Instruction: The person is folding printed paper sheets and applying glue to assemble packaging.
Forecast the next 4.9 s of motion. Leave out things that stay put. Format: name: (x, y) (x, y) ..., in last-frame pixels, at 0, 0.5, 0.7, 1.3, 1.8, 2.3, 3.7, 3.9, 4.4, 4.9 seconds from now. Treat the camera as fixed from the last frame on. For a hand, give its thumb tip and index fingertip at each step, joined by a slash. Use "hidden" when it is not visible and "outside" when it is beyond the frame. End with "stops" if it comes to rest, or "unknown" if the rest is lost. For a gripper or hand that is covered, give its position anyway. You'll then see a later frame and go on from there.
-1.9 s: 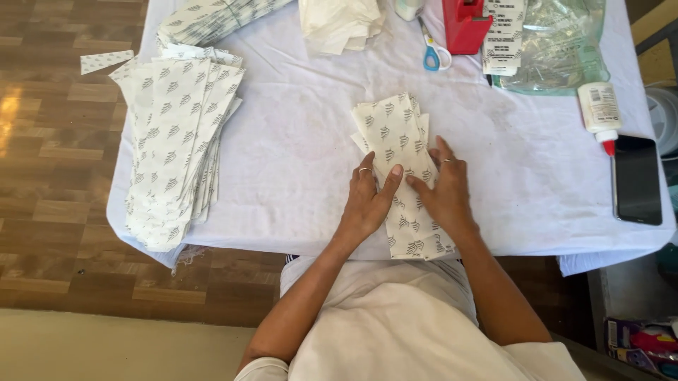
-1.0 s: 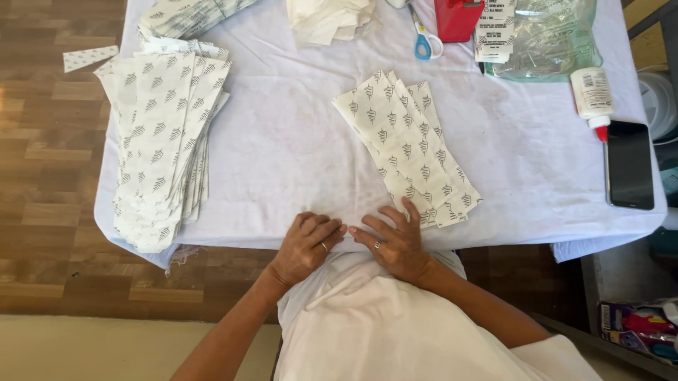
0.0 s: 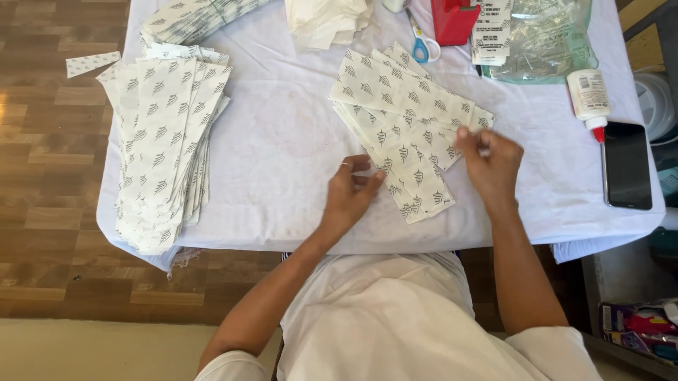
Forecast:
small stack of printed paper sleeves: (408, 129) (382, 134) (390, 141) (395, 141) (344, 137) (357, 148) (372, 161) (372, 158) (373, 165) (375, 157)
left hand: (381, 174)/(364, 160) (400, 157)/(368, 150) (407, 158)/(366, 146) (409, 166)/(367, 147) (374, 161)/(345, 152) (382, 164)/(343, 127) (315, 178)/(274, 135) (330, 177)/(295, 130) (340, 172)/(306, 135) (334, 166)/(302, 138)
right hand: (458, 129)/(458, 150) (400, 153)/(424, 114) (422, 138)/(446, 128) (405, 160)/(414, 130) (408, 154)/(399, 144) (425, 172)/(434, 134) (420, 164)/(438, 140) (422, 175)/(444, 133) (458, 163)/(459, 161) (461, 151)/(465, 150)

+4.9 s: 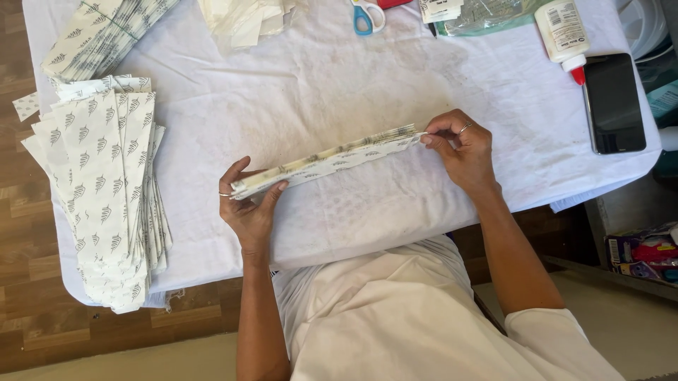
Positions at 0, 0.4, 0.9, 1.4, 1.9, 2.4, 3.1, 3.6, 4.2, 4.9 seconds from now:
small stack of printed paper sleeves: (328, 162) (327, 163) (328, 166) (329, 167) (327, 167) (327, 167) (361, 226) (285, 338) (420, 340) (418, 340)
left hand: (287, 181)/(243, 159) (292, 181)/(247, 158) (294, 182)/(254, 160) (293, 182)/(254, 160) (294, 182)/(255, 160) (289, 181)/(255, 160) (274, 276)/(200, 194) (391, 340)/(385, 371) (384, 357)/(378, 361) (397, 347)/(406, 331)
right hand: (423, 133)/(427, 131) (427, 134)/(425, 110) (423, 134)/(420, 133) (427, 132)/(425, 133) (421, 137)/(418, 135) (401, 153)/(407, 130) (443, 225)/(459, 173) (435, 326)/(447, 305) (419, 355)/(412, 314) (438, 328)/(435, 307)

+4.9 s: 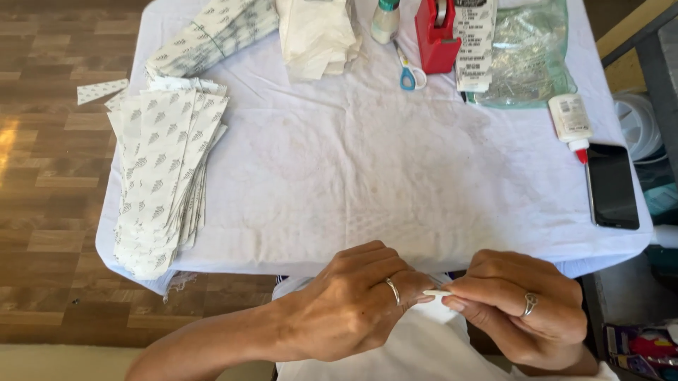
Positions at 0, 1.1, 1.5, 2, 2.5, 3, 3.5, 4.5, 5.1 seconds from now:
small stack of printed paper sleeves: (434, 298) (545, 14) hidden hidden hidden hidden hidden hidden hidden
tapered printed paper sleeve: hidden (192, 147) (264, 147) (353, 155) (377, 166) (385, 174) (385, 176) (469, 174) (469, 174)
tapered printed paper sleeve: hidden hidden hidden (292, 153) (294, 166) (294, 166) (294, 166) (387, 172) (385, 180)
left hand: (418, 297)/(428, 285) (179, 184)/(163, 156) (287, 186)/(262, 160) (345, 201)/(337, 174) (393, 256)/(392, 237) (390, 253)/(386, 251) (382, 250)/(383, 244) (380, 260)/(379, 236) (383, 256)/(379, 254)
right hand: (449, 298)/(451, 277) (518, 24)/(510, 18) (485, 99)/(469, 77) (364, 238)/(356, 214) (398, 253)/(392, 235) (400, 252)/(402, 251) (412, 249)/(403, 245) (383, 263)/(382, 246) (396, 257)/(398, 256)

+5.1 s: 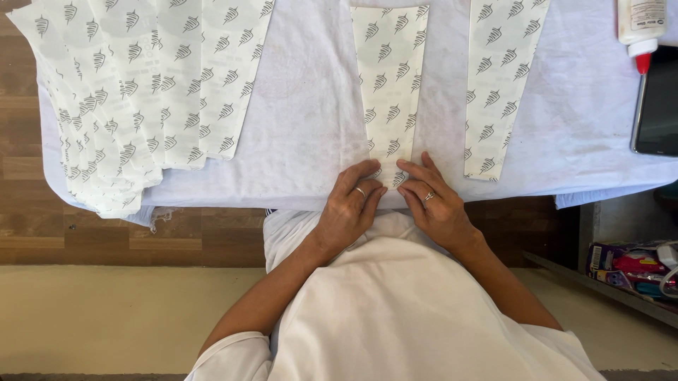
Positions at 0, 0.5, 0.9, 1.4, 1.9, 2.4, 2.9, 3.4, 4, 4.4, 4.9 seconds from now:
tapered printed paper sleeve: (500, 85) (500, 85) (515, 70) (586, 69) (586, 71) (573, 83) stops
tapered printed paper sleeve: (390, 93) (390, 94) (416, 77) (517, 74) (527, 72) (518, 84) (518, 84) (518, 84) (518, 84) (518, 84) (528, 76)
tapered printed paper sleeve: (231, 72) (231, 72) (231, 72) (231, 72) (231, 72) (238, 60) (374, 73) (414, 86) (410, 88) (410, 88) (475, 82)
left hand: (384, 187)/(379, 185) (379, 185)/(382, 175) (402, 173)/(422, 149) (506, 166)/(524, 146) (517, 169)/(535, 142) (201, 112)/(182, 75) (329, 134)/(310, 94) (414, 193)/(413, 174) (411, 181)/(410, 177) (401, 182)/(415, 155) (463, 171)/(483, 144)
right hand: (398, 188)/(401, 187) (401, 183)/(402, 180) (481, 167)/(485, 148) (559, 168)/(566, 146) (561, 165)/(574, 143) (567, 155)/(577, 138) (381, 179)/(377, 146) (419, 192)/(421, 174) (418, 182)/(427, 180) (443, 179)/(440, 167) (513, 173)/(524, 142)

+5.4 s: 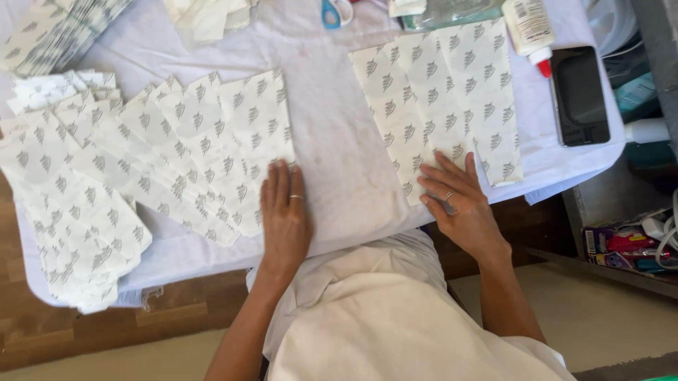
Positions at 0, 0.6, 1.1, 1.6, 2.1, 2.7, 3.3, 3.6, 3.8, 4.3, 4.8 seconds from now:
tapered printed paper sleeve: (262, 143) (340, 131) (333, 140) (335, 139) (354, 129) (359, 135) stops
tapered printed paper sleeve: (214, 153) (214, 153) (214, 153) (214, 153) (214, 153) (268, 139) (318, 137) (316, 141) (316, 142) (315, 144) (319, 148)
tapered printed paper sleeve: hidden (164, 169) (164, 169) (164, 169) (164, 169) (164, 169) (164, 169) (164, 169) (164, 169) (164, 169) (241, 165)
left hand: (297, 199)/(302, 170) (357, 226)/(351, 209) (353, 224)/(350, 222) (346, 220)/(353, 205) (372, 212)/(380, 191) (301, 199)/(300, 176) (340, 231)/(332, 213) (339, 231)/(336, 225) (336, 228)/(333, 225) (292, 217)/(296, 207) (321, 225)/(311, 199)
right hand: (421, 197)/(417, 182) (367, 225)/(362, 209) (361, 224)/(364, 221) (379, 214)/(373, 210) (418, 201)/(414, 182) (382, 208)/(378, 192) (356, 225)/(350, 210) (350, 228)/(350, 221) (349, 226)/(352, 223) (352, 221)/(346, 219) (356, 223)/(337, 214)

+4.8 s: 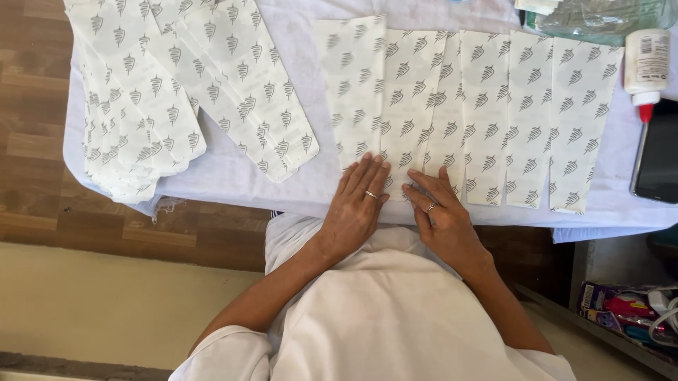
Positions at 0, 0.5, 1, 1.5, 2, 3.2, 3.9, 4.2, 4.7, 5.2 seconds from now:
tapered printed paper sleeve: (257, 90) (257, 90) (257, 90) (257, 90) (304, 102) (303, 115) (297, 117) stops
tapered printed paper sleeve: hidden hidden hidden hidden (249, 102) (249, 102) (237, 89) (233, 91) (223, 91) (265, 107)
tapered printed paper sleeve: hidden hidden hidden hidden (224, 111) (224, 111) (179, 95) (168, 96) (151, 112) (151, 112)
left hand: (387, 191)/(388, 163) (356, 202)/(357, 185) (354, 198)/(352, 195) (337, 189)/(346, 183) (329, 191)/(333, 168) (315, 195)/(315, 190) (275, 153)/(251, 130) (251, 163)/(235, 133) (250, 170)/(251, 148) (289, 182)/(295, 162)
right hand: (416, 201)/(402, 186) (376, 205)/(372, 189) (365, 199)/(369, 196) (368, 195)/(370, 193) (373, 196)/(363, 182) (325, 196)/(330, 195) (330, 193)/(330, 190) stops

